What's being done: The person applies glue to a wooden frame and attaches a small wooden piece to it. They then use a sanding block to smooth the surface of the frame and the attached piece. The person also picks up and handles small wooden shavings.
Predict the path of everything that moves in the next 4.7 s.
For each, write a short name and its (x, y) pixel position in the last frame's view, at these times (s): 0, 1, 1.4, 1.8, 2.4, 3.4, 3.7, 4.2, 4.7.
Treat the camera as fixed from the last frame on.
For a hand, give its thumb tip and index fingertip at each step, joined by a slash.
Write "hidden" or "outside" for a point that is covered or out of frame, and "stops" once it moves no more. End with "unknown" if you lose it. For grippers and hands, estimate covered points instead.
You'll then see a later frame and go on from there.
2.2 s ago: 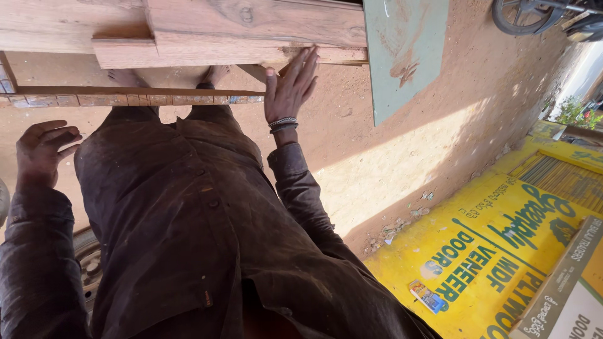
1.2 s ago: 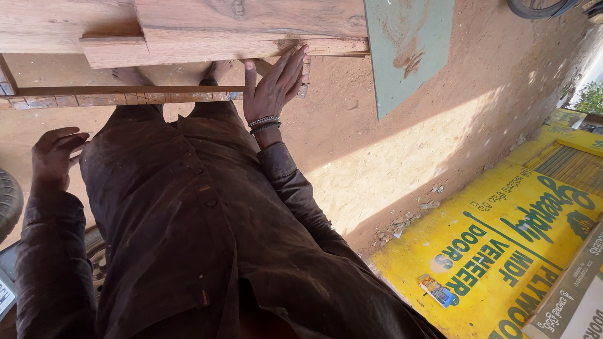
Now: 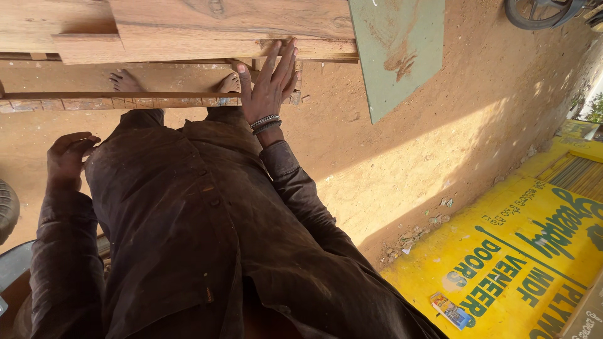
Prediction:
pinch of brown sawdust: hidden (392, 62) (418, 65) (408, 73) (387, 58) (288, 29) (279, 28) (285, 26) (285, 15)
left hand: (89, 139)/(89, 136) (384, 81)/(374, 75) (388, 84)/(381, 81) (391, 86)/(384, 81) (330, 94)/(326, 90) (144, 95)/(147, 86) (139, 97)/(141, 84) (137, 102)/(138, 94) (138, 98)/(141, 93)
right hand: (241, 67)/(279, 44) (391, 80)/(422, 72) (417, 77)/(435, 58) (411, 79)/(412, 72) (387, 64)/(385, 54) (292, 35)/(293, 26) (283, 36)/(285, 28) (289, 41)/(296, 28) (253, 44)/(290, 25)

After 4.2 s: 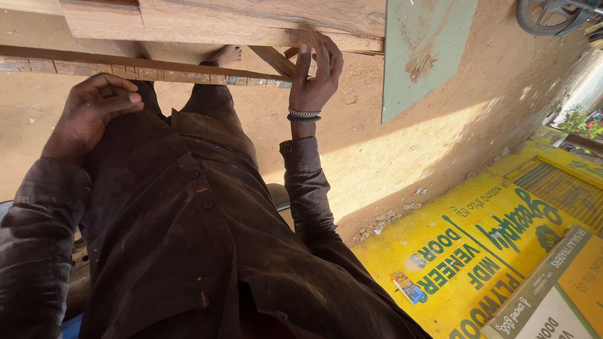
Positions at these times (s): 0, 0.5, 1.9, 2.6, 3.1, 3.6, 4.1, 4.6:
pinch of brown sawdust: (301, 36) (303, 27) (311, 33) (311, 39) (335, 56) stops
left hand: (129, 98)/(130, 88) (131, 93)/(133, 87) (140, 100)/(143, 93) (154, 99)/(156, 94) (251, 127)/(245, 116) (257, 90)/(251, 78) (241, 93)/(233, 84) (240, 109)/(233, 101)
right hand: (303, 48)/(312, 34) (263, 49)/(306, 32) (265, 63)/(294, 38) (277, 68)/(310, 40) (275, 67)/(314, 36) (268, 76)/(308, 38) (258, 72)/(300, 32) (261, 71)/(273, 31)

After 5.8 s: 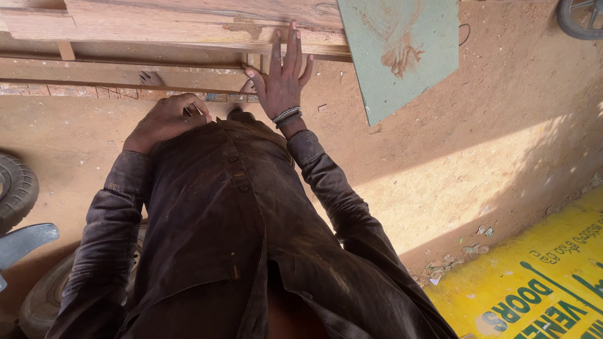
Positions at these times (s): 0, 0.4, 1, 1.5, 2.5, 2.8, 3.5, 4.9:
left hand: (209, 119)/(207, 117) (209, 119)/(208, 117) (203, 116)/(201, 112) (224, 94)/(221, 88) (227, 73)/(224, 29) (225, 75)/(226, 31) (216, 66)/(211, 27) (224, 62)/(229, 27)
right hand: (247, 69)/(274, 33) (225, 69)/(261, 34) (224, 74)/(258, 38) (230, 69)/(242, 32) (233, 70)/(240, 33) (235, 70)/(240, 34) (222, 70)/(249, 33) (233, 65)/(239, 31)

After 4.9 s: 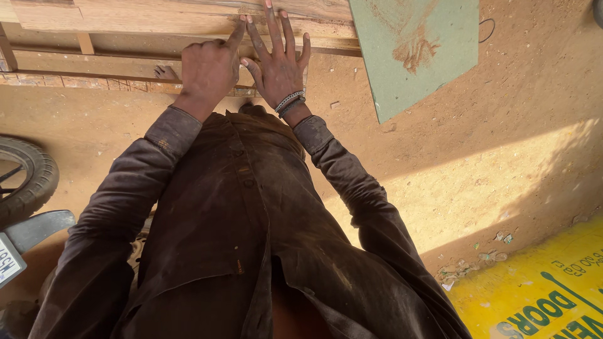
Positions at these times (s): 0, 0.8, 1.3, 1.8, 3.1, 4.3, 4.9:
left hand: (233, 55)/(239, 19) (236, 51)/(240, 18) (232, 54)/(243, 19) (234, 53)/(244, 21) (213, 63)/(217, 29) (201, 72)/(204, 35) (193, 77)/(201, 40)
right hand: (242, 58)/(249, 23) (248, 55)/(251, 23) (250, 55)/(252, 23) (249, 60)/(259, 26) (237, 64)/(246, 27) (250, 55)/(288, 29) (241, 48)/(283, 36)

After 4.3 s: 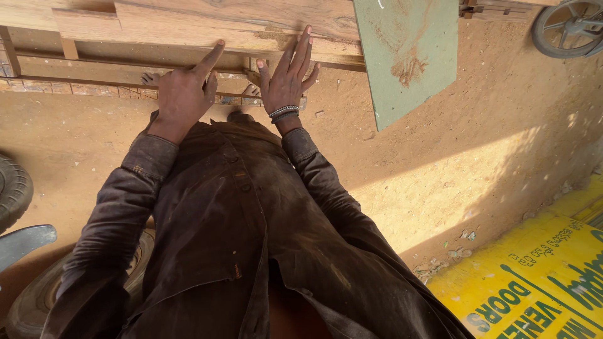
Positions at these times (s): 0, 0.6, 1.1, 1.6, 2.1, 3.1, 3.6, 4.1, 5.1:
left hand: (214, 76)/(221, 41) (207, 82)/(219, 47) (197, 80)/(208, 47) (198, 80)/(207, 46) (197, 79)/(202, 43) (219, 85)/(231, 56) (248, 78)/(262, 51) (248, 74)/(261, 38) (251, 86)/(248, 38)
right hand: (261, 61)/(297, 38) (253, 54)/(290, 44) (235, 63)/(274, 40) (269, 68)/(279, 40) (287, 65)/(307, 39) (270, 67)/(284, 40) (272, 71)/(280, 45) (264, 75)/(277, 40) (263, 81)/(267, 48)

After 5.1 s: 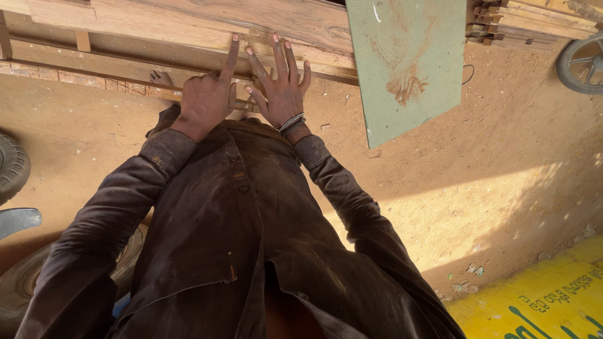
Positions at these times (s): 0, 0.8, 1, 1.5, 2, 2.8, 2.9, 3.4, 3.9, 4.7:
left hand: (236, 88)/(231, 39) (228, 86)/(236, 42) (227, 83)/(238, 41) (233, 77)/(242, 34) (236, 70)/(244, 31) (240, 67)/(248, 29) (237, 66)/(247, 31) (231, 60)/(237, 30) (225, 79)/(228, 63) (257, 112)/(253, 93)
right hand: (246, 84)/(251, 51) (247, 77)/(249, 43) (246, 75)/(249, 41) (250, 70)/(254, 37) (253, 66)/(256, 36) (256, 64)/(263, 35) (258, 66)/(266, 36) (261, 62)/(270, 38) (269, 82)/(275, 60) (321, 105)/(320, 108)

